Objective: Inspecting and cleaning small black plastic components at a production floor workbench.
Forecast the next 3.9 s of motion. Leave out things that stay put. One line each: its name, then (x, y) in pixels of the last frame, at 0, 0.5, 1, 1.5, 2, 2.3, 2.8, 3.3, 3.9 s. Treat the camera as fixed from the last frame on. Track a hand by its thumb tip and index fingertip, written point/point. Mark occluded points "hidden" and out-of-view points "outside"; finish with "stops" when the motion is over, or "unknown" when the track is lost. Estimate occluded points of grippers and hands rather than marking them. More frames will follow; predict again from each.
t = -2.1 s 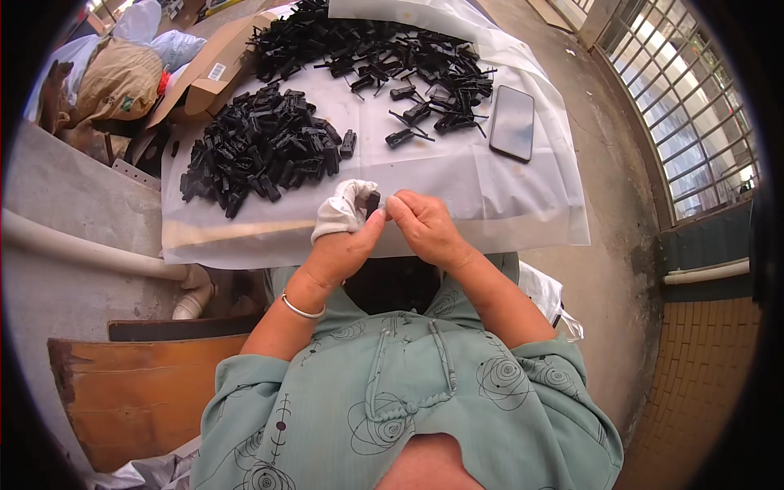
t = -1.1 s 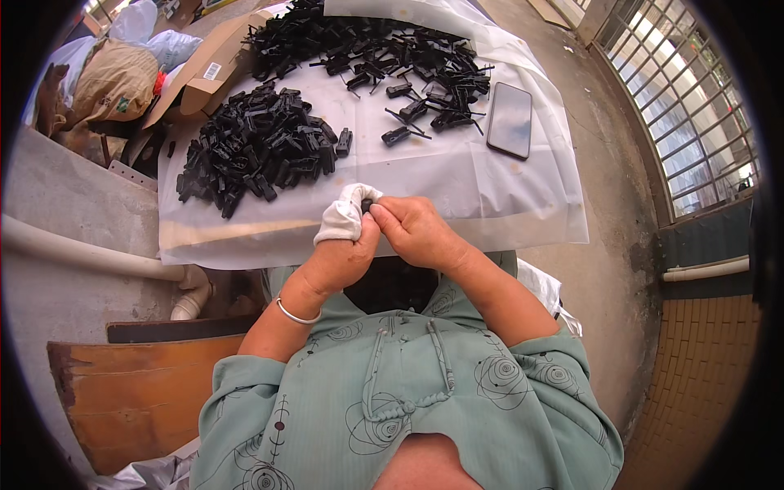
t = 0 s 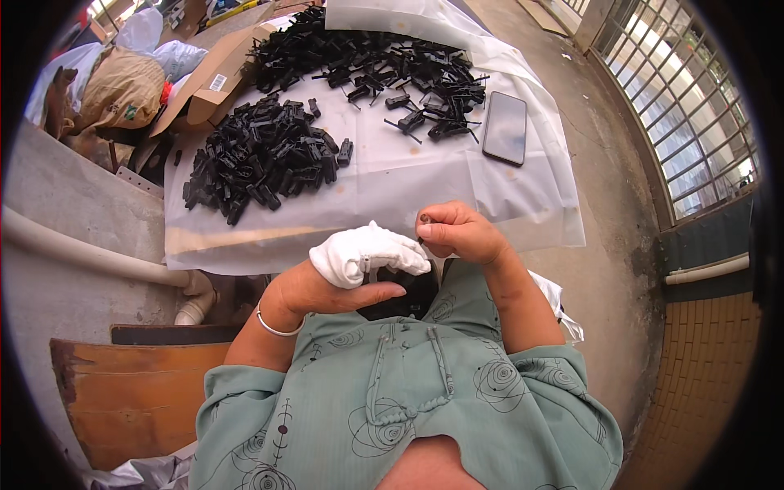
small black plastic component: (381, 186) (378, 223) (385, 218) (378, 219) (375, 218) (375, 210) (356, 205) (361, 213) (381, 237)
left hand: (400, 290)/(418, 268) (379, 201)/(381, 203) (389, 230)/(390, 211) (384, 228)/(383, 207) (380, 227)/(380, 208) (378, 224)/(374, 205) (358, 203)/(357, 188) (360, 212)/(371, 191) (384, 238)/(400, 220)
right hand: (420, 228)/(435, 243) (375, 259)/(371, 239) (389, 203)/(395, 205) (384, 214)/(396, 229) (383, 216)/(390, 233) (379, 212)/(385, 226) (395, 229)/(394, 222) (393, 254)/(390, 246) (385, 211)/(401, 208)

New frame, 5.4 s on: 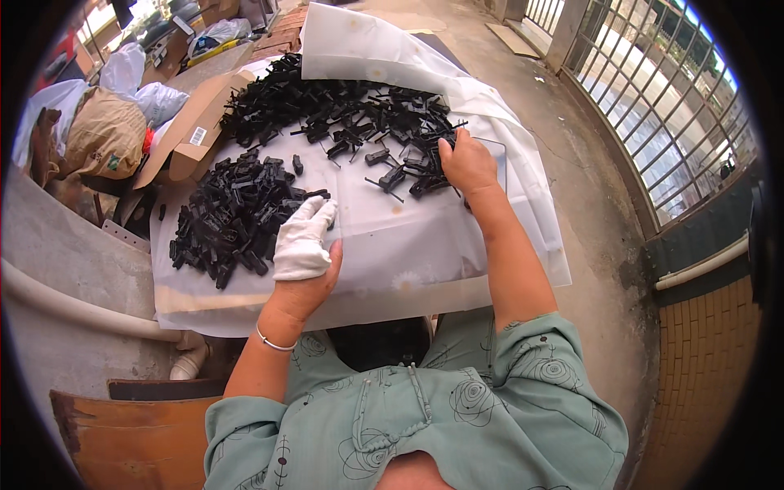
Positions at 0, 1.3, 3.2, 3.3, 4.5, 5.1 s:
small black plastic component: hidden (396, 316) (337, 303) (336, 299) (309, 254) (337, 276)
left hand: (337, 241)/(333, 204) (392, 330)/(408, 308) (352, 311)/(342, 285) (346, 309)/(337, 283) (323, 259)/(327, 237) (342, 281)/(352, 256)
right hand: (443, 140)/(460, 136) (419, 286)/(428, 285) (366, 309)/(367, 311) (368, 310)/(368, 308) (399, 266)/(406, 271) (354, 279)/(363, 288)

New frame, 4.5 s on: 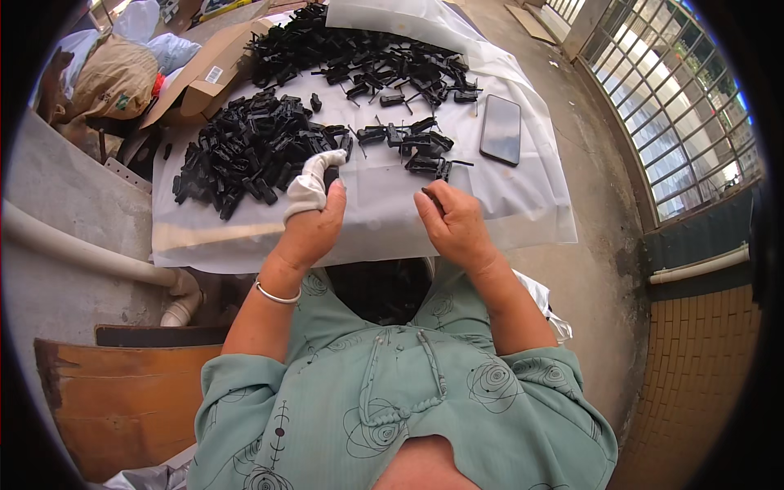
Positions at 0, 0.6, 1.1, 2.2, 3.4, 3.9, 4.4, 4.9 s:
small black plastic component: (331, 178) (359, 199) (354, 171) (336, 168) stops
small black plastic component: (421, 165) (421, 165) (421, 165) (410, 253) (378, 220) (371, 218) (379, 224) (384, 222)
left hand: (343, 186)/(348, 166) (362, 206)/(374, 183) (357, 179)/(357, 145) (398, 265)/(408, 239) (381, 229)/(380, 202) (372, 221)/(378, 196) (379, 232)/(387, 212) (385, 232)/(391, 213)
right hand: (418, 201)/(424, 209) (376, 205)/(382, 217) (396, 198)/(403, 202) (400, 231)/(391, 228) (384, 221)/(388, 234) (395, 228)/(395, 216) (387, 229)/(392, 238) (388, 228)/(394, 238)

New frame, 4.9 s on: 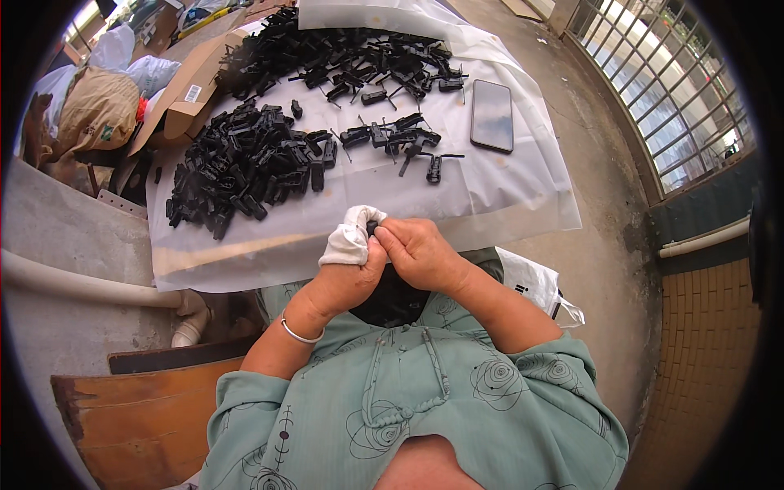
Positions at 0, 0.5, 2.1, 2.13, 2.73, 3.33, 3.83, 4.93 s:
small black plastic component: (372, 229) (318, 173) hidden hidden hidden hidden hidden hidden
small black plastic component: (435, 169) (440, 168) (389, 230) (387, 228) (374, 228) (372, 235) (368, 226) (361, 236)
left hand: (375, 239)/(379, 219) (319, 183)/(321, 144) (388, 248)/(387, 222) (388, 248)/(386, 222) (376, 239)/(375, 215) (379, 246)/(374, 221) (373, 232)/(368, 211) (367, 245)/(370, 224)
right hand: (377, 235)/(386, 243) (431, 177)/(454, 170) (389, 221)/(401, 221) (389, 220)/(401, 220) (380, 233)/(388, 243) (382, 238)/(388, 251) (378, 228)/(377, 242) (370, 242)/(378, 250)

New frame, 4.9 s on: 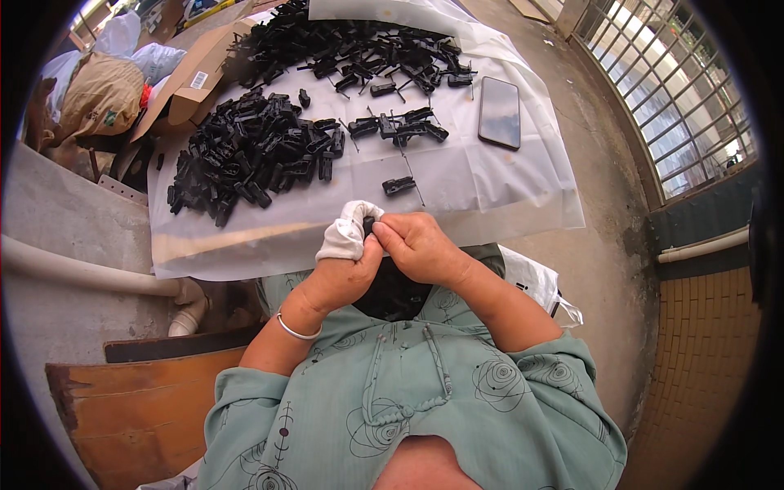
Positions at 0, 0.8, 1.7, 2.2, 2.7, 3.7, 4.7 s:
small black plastic component: (398, 185) (380, 236) (364, 234) (373, 213) stops
left hand: (372, 236)/(376, 215) (377, 246)/(384, 212) (362, 214)/(357, 219) (371, 221)/(366, 210) (372, 223)/(366, 208) (369, 229)/(369, 202) (377, 236)/(379, 212)
right hand: (376, 233)/(383, 242) (391, 230)/(385, 230) (370, 274)/(370, 266) (369, 269)/(370, 249) (383, 233)/(395, 227) (392, 222)/(394, 231) (383, 228)/(395, 238)

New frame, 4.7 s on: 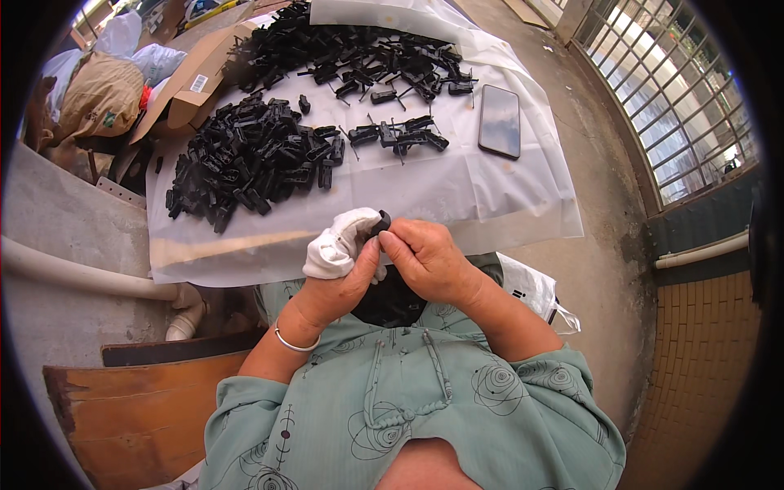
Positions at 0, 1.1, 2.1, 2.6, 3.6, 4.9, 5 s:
small black plastic component: (379, 225) (377, 229) (383, 247) (383, 248) (371, 248) hidden hidden
left hand: (377, 245)/(380, 220) (381, 241)/(380, 219) (384, 258)/(393, 223) (379, 261)/(390, 230) (371, 260)/(387, 231) (322, 180)/(320, 145) (339, 193)/(341, 162)
right hand: (383, 237)/(395, 247) (383, 232)/(386, 244) (391, 258)/(396, 269) (380, 254)/(385, 266) (377, 264)/(388, 264) (440, 164)/(453, 148) (440, 168)/(451, 153)

